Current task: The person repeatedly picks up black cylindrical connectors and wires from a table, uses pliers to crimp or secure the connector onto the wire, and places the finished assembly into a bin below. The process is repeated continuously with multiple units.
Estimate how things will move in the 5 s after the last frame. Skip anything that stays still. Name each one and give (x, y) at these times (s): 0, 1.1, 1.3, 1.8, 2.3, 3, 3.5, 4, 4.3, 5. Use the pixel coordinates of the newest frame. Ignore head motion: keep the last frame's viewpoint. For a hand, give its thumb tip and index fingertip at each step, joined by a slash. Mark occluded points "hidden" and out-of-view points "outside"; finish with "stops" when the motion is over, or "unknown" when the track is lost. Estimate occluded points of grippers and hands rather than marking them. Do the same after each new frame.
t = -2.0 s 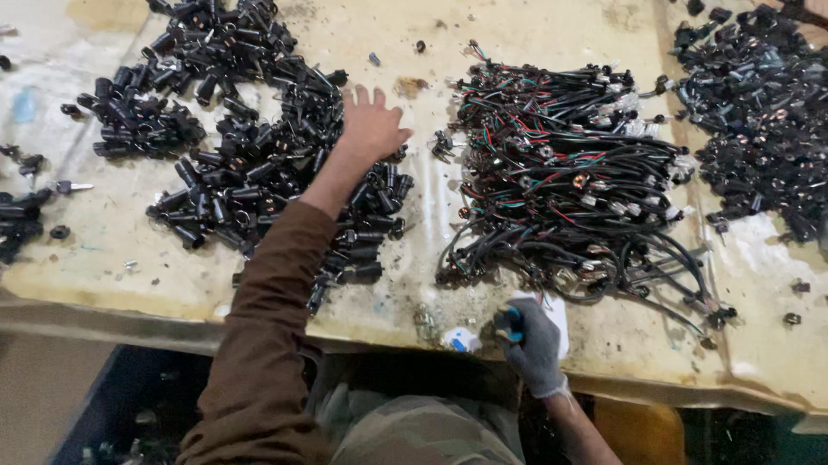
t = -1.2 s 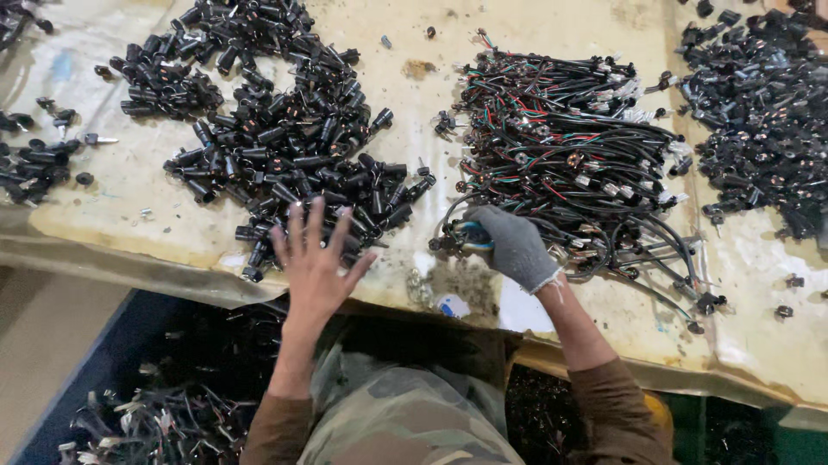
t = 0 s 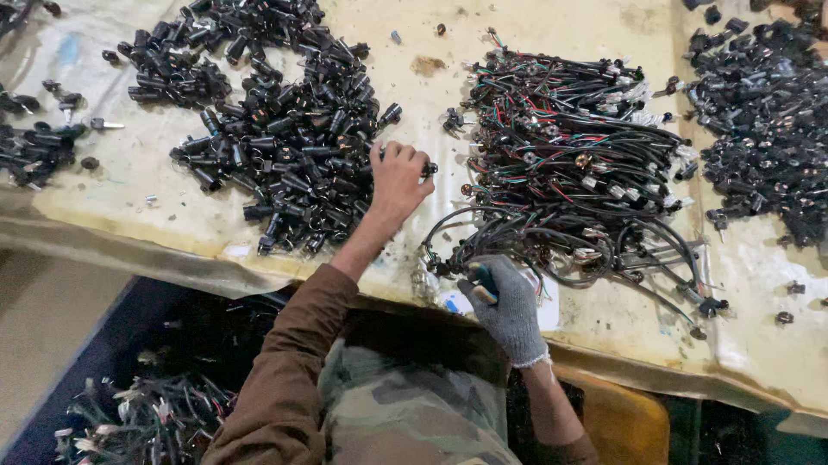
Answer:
blue and yellow handled pliers: (481, 283) (535, 287) (506, 319) (503, 317) (537, 326) (592, 361) (506, 338) (566, 352) (567, 363) (535, 343)
black cylindrical connector: (424, 169) (421, 298) (422, 320) (419, 314) (428, 284) (488, 303) (456, 334) (456, 346) (456, 379) (458, 358)
black wire with plug: (453, 222) (466, 249) (479, 276) (463, 268) (512, 280) (593, 318) (462, 294) (470, 302) (470, 331) (468, 334)
left hand: (432, 181)/(424, 164) (432, 314)/(434, 300) (442, 339)/(443, 318) (442, 331)/(453, 307) (455, 286)/(452, 280) (495, 338)/(510, 306) (456, 356)/(467, 331) (464, 367)/(460, 347) (475, 404)/(469, 382) (465, 376)/(451, 360)
right hand: (460, 286)/(472, 267) (480, 296)/(487, 285) (465, 320)/(468, 308) (468, 324)/(474, 301) (505, 322)/(511, 301) (545, 334)/(558, 324) (486, 340)/(482, 315) (590, 359)/(562, 350) (586, 377)/(541, 379) (517, 326)/(507, 343)

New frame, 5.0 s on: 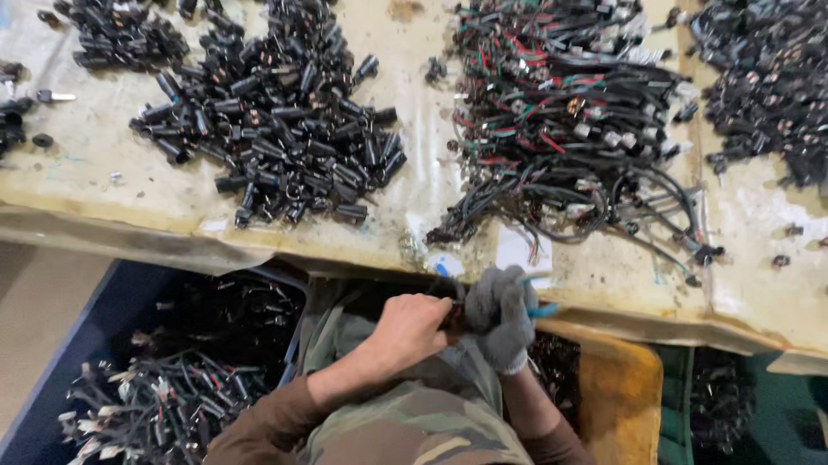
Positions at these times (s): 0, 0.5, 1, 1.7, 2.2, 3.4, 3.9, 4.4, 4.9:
blue and yellow handled pliers: (529, 300) (473, 169) (496, 193) (382, 208) (391, 205) (441, 316) (444, 312) (441, 294) (438, 323)
black cylindrical connector: (452, 318) hidden hidden (347, 326) stops
black wire with plug: (461, 293) (445, 316) (428, 338) stops
black cylindrical connector: hidden hidden hidden (349, 183) (364, 291) (409, 291) (411, 310) (398, 299) (405, 310)
black wire with plug: hidden (457, 185) (466, 200) (442, 186) (444, 173) (434, 205) (439, 217) (436, 221) (445, 231)
left hand: (459, 335)/(445, 320) (391, 344)/(397, 327) (403, 278)/(408, 262) (368, 187)/(349, 151) (377, 290)/(360, 274) (413, 328)/(413, 302) (411, 343)/(397, 316) (412, 314)/(401, 298) (411, 334)/(399, 312)
right hand: (510, 284)/(501, 301) (463, 171)/(473, 161) (474, 189)/(484, 180) (371, 212)/(386, 200) (400, 219)/(392, 187) (445, 309)/(423, 296) (439, 323)/(429, 302) (442, 308)/(424, 284) (441, 327)/(422, 300)

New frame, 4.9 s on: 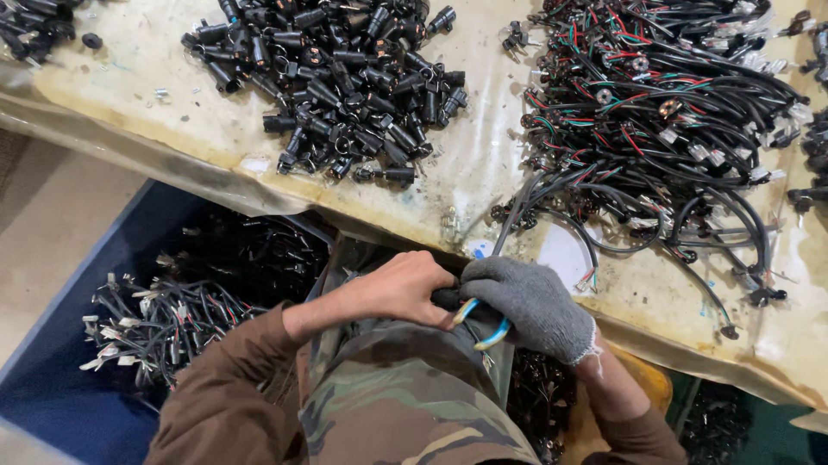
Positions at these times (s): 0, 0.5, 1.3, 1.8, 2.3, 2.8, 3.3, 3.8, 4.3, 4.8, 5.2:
blue and yellow handled pliers: (483, 319) (476, 306) (588, 337) (560, 227) (547, 203) (615, 138) (504, 228) (510, 231) (536, 255) (544, 264) (525, 267)
black cylindrical connector: (446, 297) (450, 292) (470, 339) (491, 323) (377, 295) hidden hidden hidden hidden hidden hidden
black wire with plug: (508, 225) (519, 235) (496, 253) (535, 255) (459, 297) (479, 286) (474, 291) stops
black wire with plug: hidden hidden hidden hidden hidden hidden hidden (522, 204) (496, 217) (498, 211) (509, 205)
left hand: (450, 324)/(439, 297) (453, 311)/(438, 288) (486, 361)/(477, 343) (499, 338)/(514, 316) (386, 322)/(404, 297) (427, 318)/(437, 282) (435, 271)/(442, 257) (480, 234)/(488, 218) (492, 264)/(500, 241) (471, 232)/(472, 220) (500, 238)/(502, 223)
right hand: (484, 324)/(469, 293) (463, 314)/(473, 274) (588, 349)/(552, 348) (554, 214)/(564, 210) (530, 199)/(543, 183) (590, 115)/(582, 105) (485, 227)/(487, 211) (504, 222)/(487, 230) (508, 236)/(517, 239) (505, 241)/(526, 237) (502, 252)/(517, 232)

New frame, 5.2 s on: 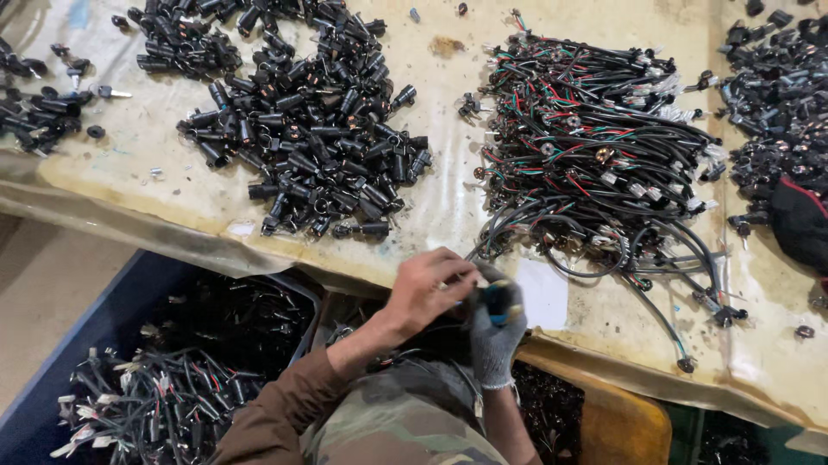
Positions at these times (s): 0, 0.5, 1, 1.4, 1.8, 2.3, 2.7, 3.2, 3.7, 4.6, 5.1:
blue and yellow handled pliers: (499, 304) (620, 370) (466, 281) (476, 283) (467, 301) (486, 311) (461, 323) (473, 340) (549, 379) (534, 199) (429, 277)
black cylindrical connector: (419, 164) (425, 151) (439, 271) (432, 306) (432, 315) (429, 312) (428, 301) (436, 337) (449, 374) (400, 363) hidden
black wire with plug: (479, 248) (563, 222) (488, 212) (505, 221) (502, 229) (492, 246) (440, 264) (426, 274) (453, 330) (459, 413) hidden
left hand: (473, 277)/(473, 263) (423, 159)/(422, 149) (449, 284)/(437, 257) (440, 326)/(443, 308) (419, 320)/(437, 317) (425, 309)/(432, 313) (424, 294)/(427, 286) (441, 373)/(440, 347) (460, 397)/(455, 376) (407, 380)/(429, 378) (381, 259)/(380, 235)
right hand: (478, 292)/(489, 272) (537, 306)/(547, 282) (458, 293)/(462, 265) (473, 288)/(477, 265) (472, 305)/(470, 282) (471, 310)/(476, 295) (439, 326)/(444, 316) (452, 354)/(451, 330) (534, 394)/(529, 364) (501, 205)/(518, 198) (434, 260)/(429, 250)

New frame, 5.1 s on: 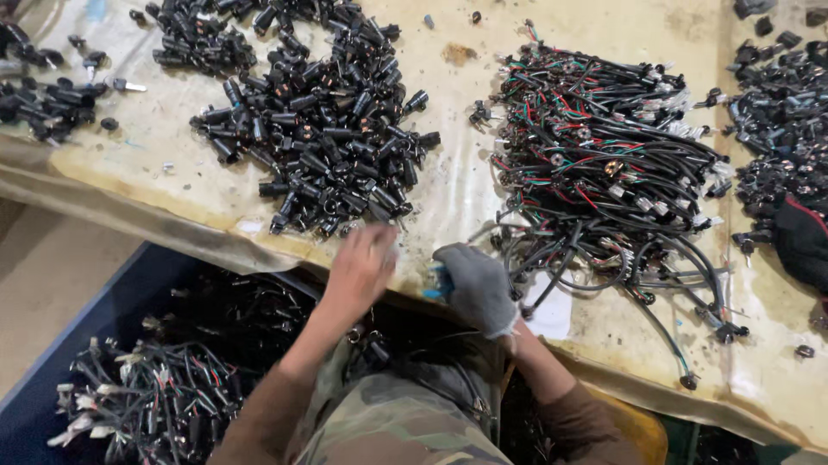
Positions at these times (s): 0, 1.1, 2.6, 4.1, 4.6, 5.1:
blue and yellow handled pliers: (440, 282) (601, 294) (546, 374) (456, 269) (466, 288) (495, 338)
black cylindrical connector: (379, 222) (424, 304) (455, 371) hidden hidden hidden
black wire with plug: (489, 230) (553, 240) (460, 287) (456, 371) (456, 371) hidden
black cylindrical connector: (427, 141) (427, 141) (427, 141) (439, 166) (436, 301) (452, 328)
black wire with plug: hidden hidden hidden (507, 239) (515, 253) (472, 275)
left hand: (391, 262)/(391, 238) (422, 291)/(434, 303) (464, 389)/(461, 364) (448, 181)/(444, 159) (457, 328)/(442, 291) (460, 356)/(457, 329)
right hand: (445, 265)/(441, 255) (547, 274)/(561, 272) (534, 376)/(511, 371) (461, 284)/(464, 264) (459, 297)/(470, 278) (468, 344)/(472, 322)

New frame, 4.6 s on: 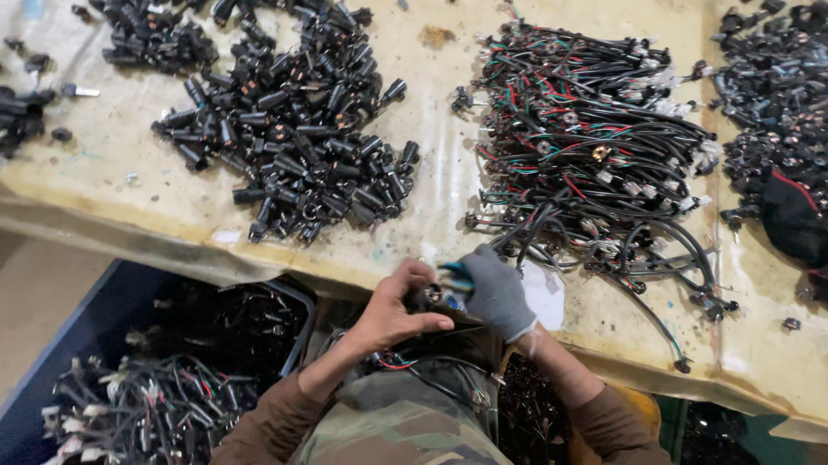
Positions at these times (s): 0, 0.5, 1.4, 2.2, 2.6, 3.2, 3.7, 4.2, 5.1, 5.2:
blue and yellow handled pliers: (455, 276) (486, 329) (486, 326) (552, 358) (585, 340) (474, 281) (465, 285) (690, 319) (473, 322) (466, 333)
black cylindrical connector: (424, 296) (443, 323) (446, 323) (461, 381) (446, 344) (392, 350) hidden hidden hidden hidden
black wire with plug: (505, 239) (461, 265) (467, 270) (489, 305) (501, 317) (451, 337) (440, 338) (440, 338) hidden hidden
black cylindrical connector: hidden hidden hidden hidden hidden hidden (369, 198) (386, 219) (410, 303) (409, 306)
black wire with plug: hidden hidden hidden hidden hidden hidden (501, 249) (608, 242) (475, 260) (471, 270)
left hand: (447, 320)/(431, 282) (452, 347)/(449, 320) (459, 349)/(448, 326) (471, 411)/(468, 385) (454, 370)/(463, 347) (394, 388)/(402, 352) (367, 228)/(382, 197) (415, 224)/(388, 203) (402, 300)/(413, 302) (398, 298)/(409, 302)
right hand: (449, 286)/(459, 266) (460, 336)/(463, 313) (456, 330)/(465, 311) (556, 369)/(524, 374) (563, 321)/(543, 335) (482, 288)/(477, 261) (459, 290)/(462, 266) (664, 298)/(655, 274) (445, 324)/(450, 307) (433, 335)/(442, 317)

